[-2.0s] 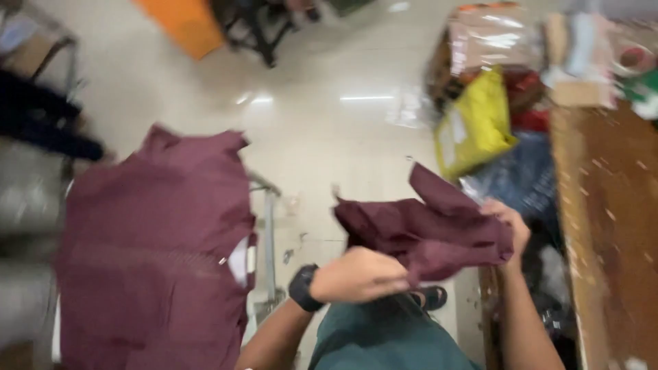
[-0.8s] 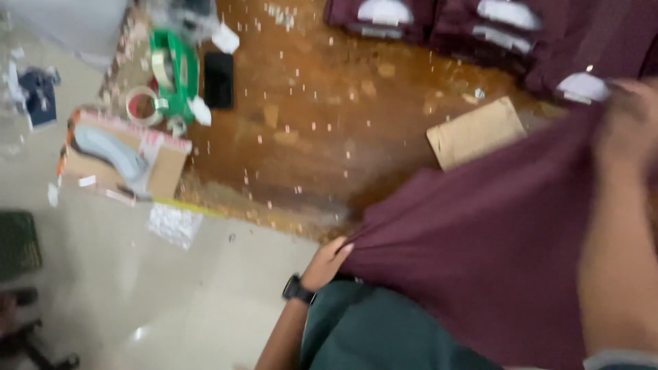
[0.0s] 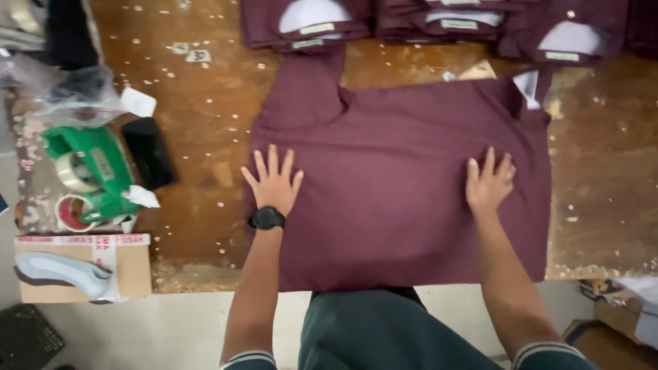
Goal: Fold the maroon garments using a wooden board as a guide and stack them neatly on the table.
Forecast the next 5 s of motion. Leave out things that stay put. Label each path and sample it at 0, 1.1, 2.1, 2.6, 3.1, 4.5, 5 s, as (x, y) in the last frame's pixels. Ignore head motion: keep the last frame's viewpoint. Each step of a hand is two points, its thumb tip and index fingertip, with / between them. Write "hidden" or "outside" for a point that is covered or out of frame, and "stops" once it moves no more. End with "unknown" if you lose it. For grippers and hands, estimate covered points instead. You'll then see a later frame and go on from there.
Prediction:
maroon shirt: (401, 185) (395, 177) (398, 192) (398, 192) (398, 192) (415, 173) (403, 162)
wooden folding board: (477, 72) (477, 72) (361, 161) (301, 208) (287, 206) (240, 213) (240, 213)
left hand: (301, 173)/(289, 152) (442, 193)/(439, 173) (398, 212)/(402, 195) (243, 259)/(232, 244) (231, 258)/(217, 246) (336, 220)/(332, 203) (342, 193)/(337, 181)
right hand: (468, 165)/(487, 148) (518, 131)/(527, 129) unknown

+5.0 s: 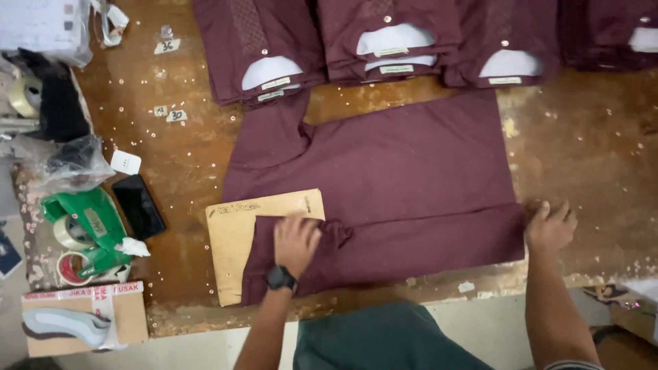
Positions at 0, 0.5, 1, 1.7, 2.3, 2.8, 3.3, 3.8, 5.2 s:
maroon shirt: (375, 195) (377, 197) (378, 230) (379, 235) (379, 235) (379, 235) (368, 235) (341, 236) (283, 247)
wooden folding board: (252, 234) (252, 234) (252, 234) (252, 234) (252, 234) (252, 234) (252, 234) (252, 234) (221, 259)
left hand: (316, 232)/(311, 221) (254, 149)/(247, 149) (267, 279)/(255, 264) (361, 257)/(352, 235) (494, 233)/(501, 224) (513, 282)/(518, 252) (473, 259)/(470, 247) (410, 273)/(392, 271) (241, 300)/(244, 304)
right hand: (537, 202)/(556, 201) (462, 115)/(455, 99) (509, 237)/(507, 226) (469, 240)/(476, 221) (523, 209)/(526, 192) (503, 184)/(503, 166) (467, 183)/(465, 167) (462, 221)/(441, 220) (255, 218)/(251, 197)

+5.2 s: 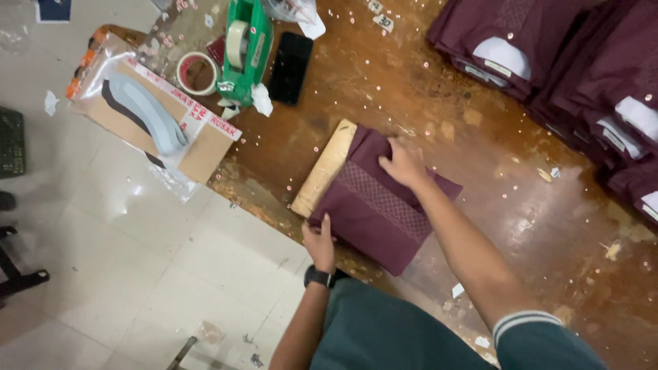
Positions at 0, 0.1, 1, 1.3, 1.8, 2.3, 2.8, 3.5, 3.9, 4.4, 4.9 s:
maroon shirt: (380, 200) (374, 198) (389, 187) (386, 190) (391, 162) (402, 161) (388, 156) (578, 179) (640, 85) outside outside
wooden folding board: (324, 169) (328, 156) (401, 240) (392, 237) (391, 220) (472, 294) (551, 161) stops
left hand: (325, 216)/(314, 220) (318, 208)/(310, 215) (362, 247)/(356, 241) (355, 245)/(347, 241) (347, 195)/(343, 192) (348, 173)/(345, 175) (353, 168)/(340, 167) (603, 146)/(610, 131) (594, 88)/(591, 75) (327, 291)/(308, 276) (355, 307)/(352, 290)
right hand: (380, 158)/(387, 139) (388, 151)/(395, 136) (452, 208)/(457, 198) (460, 219)/(463, 207) (424, 241)/(422, 245) (508, 352)/(506, 355) (434, 185)/(444, 181) outside outside (399, 220)/(397, 209) (383, 299)/(374, 287)

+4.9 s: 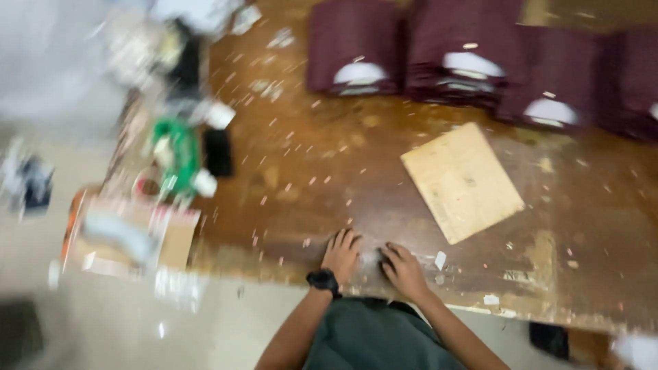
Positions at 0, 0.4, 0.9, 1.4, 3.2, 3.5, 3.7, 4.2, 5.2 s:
maroon shirt: hidden outside outside outside outside (609, 322) (595, 239) (525, 226) (542, 257)
left hand: (359, 256)/(365, 240) (326, 255)/(326, 235) outside outside (453, 301)/(445, 301) (448, 220)/(440, 223) (420, 168)/(423, 156) (513, 161)/(526, 147) (535, 290)/(553, 279)
right hand: (386, 264)/(384, 250) (378, 246)/(377, 234) (208, 296)/(203, 290) (49, 327)/(24, 338) outside outside (614, 150)/(653, 135) (574, 275)/(595, 281) outside

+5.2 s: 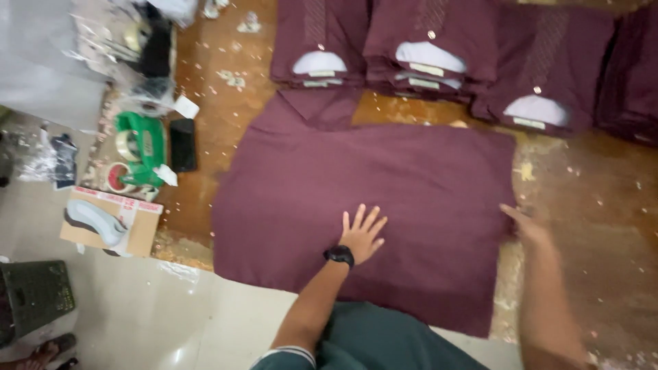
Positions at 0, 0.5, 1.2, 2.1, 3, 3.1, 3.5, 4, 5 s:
maroon shirt: (365, 211) (347, 209) (347, 209) (361, 221) (369, 188) (369, 188) (369, 188) (357, 207) (352, 226)
wooden folding board: (460, 124) (386, 155) (280, 198) (255, 180) stops
left hand: (382, 240)/(384, 218) (342, 224)/(346, 209) (195, 216)/(195, 208) (218, 308)/(222, 304) (299, 238)/(308, 221) (304, 230)/(312, 213) (280, 124)/(272, 113) (244, 161)/(240, 160) (303, 232)/(300, 219)
right hand: (498, 203)/(507, 205) (571, 211)/(571, 217) (305, 200)/(317, 187) (407, 339)/(403, 326) (358, 261)/(368, 244) (379, 256)/(392, 242) (458, 175)/(466, 164) (471, 192)/(475, 179) (449, 246)/(464, 230)

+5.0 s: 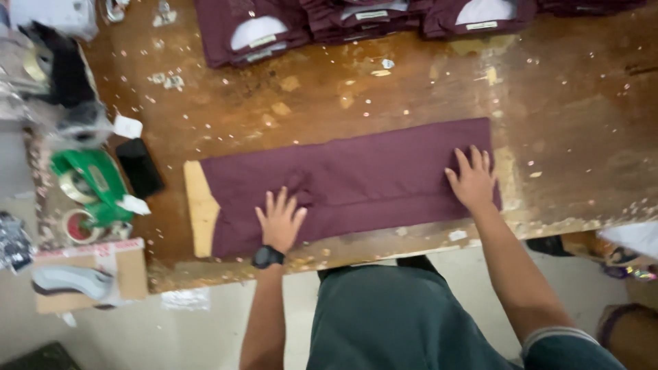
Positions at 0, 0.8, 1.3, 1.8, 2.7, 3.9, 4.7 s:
maroon shirt: (350, 187) (335, 183) (311, 189) (274, 192) (232, 202) (285, 191) (277, 191)
wooden folding board: (200, 208) (200, 208) (200, 208) (200, 208) (186, 195) (344, 210) (426, 165)
left hand: (303, 210)/(295, 199) (477, 199)/(474, 181) (362, 221)/(354, 223) (346, 216)/(354, 228) (201, 252)/(205, 257) (285, 247)/(283, 249) (247, 233)/(250, 236)
right hand: (449, 171)/(457, 150) (456, 125)/(455, 111) (414, 174)/(395, 171) (323, 177)/(324, 174) (221, 156)/(223, 143) (359, 178)/(358, 176) (467, 184)/(470, 184)

